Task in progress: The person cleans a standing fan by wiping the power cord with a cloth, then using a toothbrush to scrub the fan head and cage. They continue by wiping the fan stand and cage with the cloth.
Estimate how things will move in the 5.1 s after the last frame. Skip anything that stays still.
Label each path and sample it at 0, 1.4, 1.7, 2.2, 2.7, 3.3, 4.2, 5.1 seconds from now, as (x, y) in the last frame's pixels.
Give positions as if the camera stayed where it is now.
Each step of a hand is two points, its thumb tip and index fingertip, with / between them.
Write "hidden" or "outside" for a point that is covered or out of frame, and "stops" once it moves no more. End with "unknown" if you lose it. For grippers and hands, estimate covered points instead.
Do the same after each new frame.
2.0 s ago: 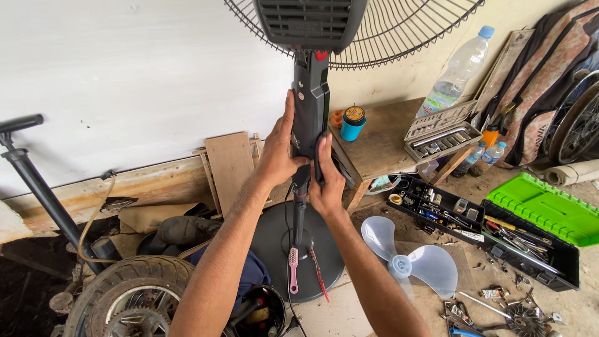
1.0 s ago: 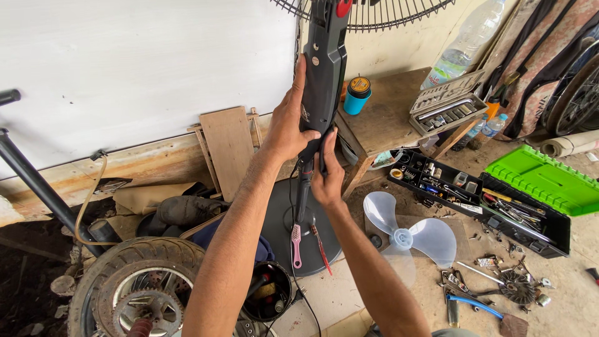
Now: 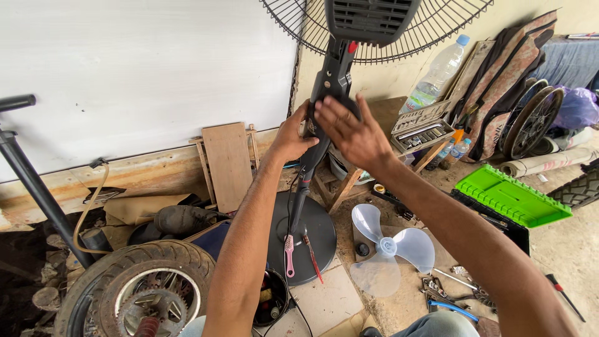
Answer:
black cloth: (341, 105) (349, 148) (416, 40) outside outside outside outside (379, 36)
black standing fan: (326, 105) (323, 103) (332, 111) (337, 105) (339, 102) (330, 101) (328, 124) (342, 110)
left hand: (319, 141)/(307, 97) (324, 132)/(303, 97) (348, 33)/outside outside outside outside (385, 36)/outside (383, 31)/outside
right hand: (339, 132)/(317, 113) (354, 155)/(348, 134) (433, 35)/(426, 20) outside (412, 13)/outside outside outside (377, 56)/(362, 32)

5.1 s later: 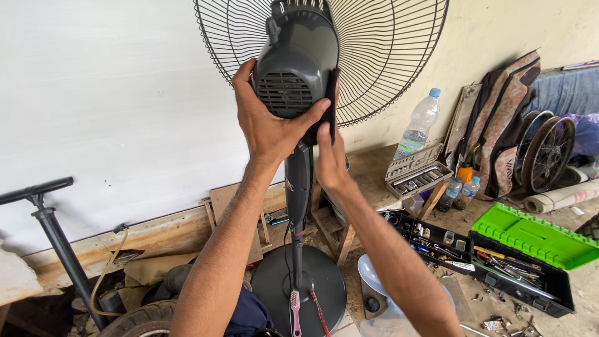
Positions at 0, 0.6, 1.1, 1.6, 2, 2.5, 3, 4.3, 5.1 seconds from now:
black cloth: (331, 105) (325, 119) (327, 117) (342, 58) hidden hidden hidden (320, 247) (320, 301)
black standing fan: (299, 173) (300, 176) (300, 175) (300, 169) (300, 168) (295, 177) (296, 175) (310, 184) (310, 184)
left hand: (323, 106)/(254, 64) (324, 104)/(257, 65) (323, 105)/(258, 65) (325, 103)/(259, 64) (327, 104)/(259, 63) (326, 106)/(259, 63) (316, 113)/(246, 70) (300, 218)/(293, 210) (299, 273)/(296, 273)
right hand: (327, 124)/(321, 101) (321, 136)/(317, 111) (323, 129)/(325, 104) (344, 69)/(345, 40) (320, 117)/(317, 106) (305, 140)/(314, 117) (309, 142)/(315, 123) (331, 231)/(325, 236) (325, 290)/(327, 289)

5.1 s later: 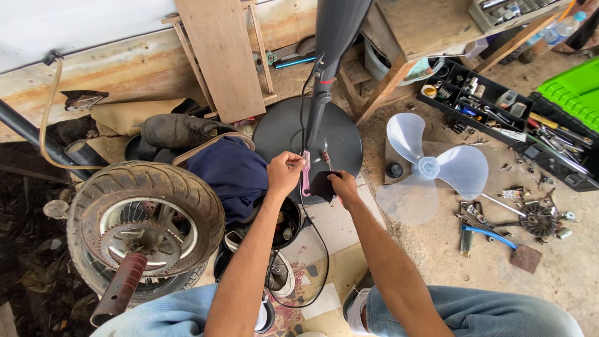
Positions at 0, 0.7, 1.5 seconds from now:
thin red paintbrush: (328, 163) (330, 171) (356, 124)
left hand: (303, 160)/(299, 160) (297, 162)/(293, 163) (302, 136)/(291, 148)
right hand: (330, 176)/(332, 175) (334, 180)/(340, 176) (360, 151)/(362, 153)

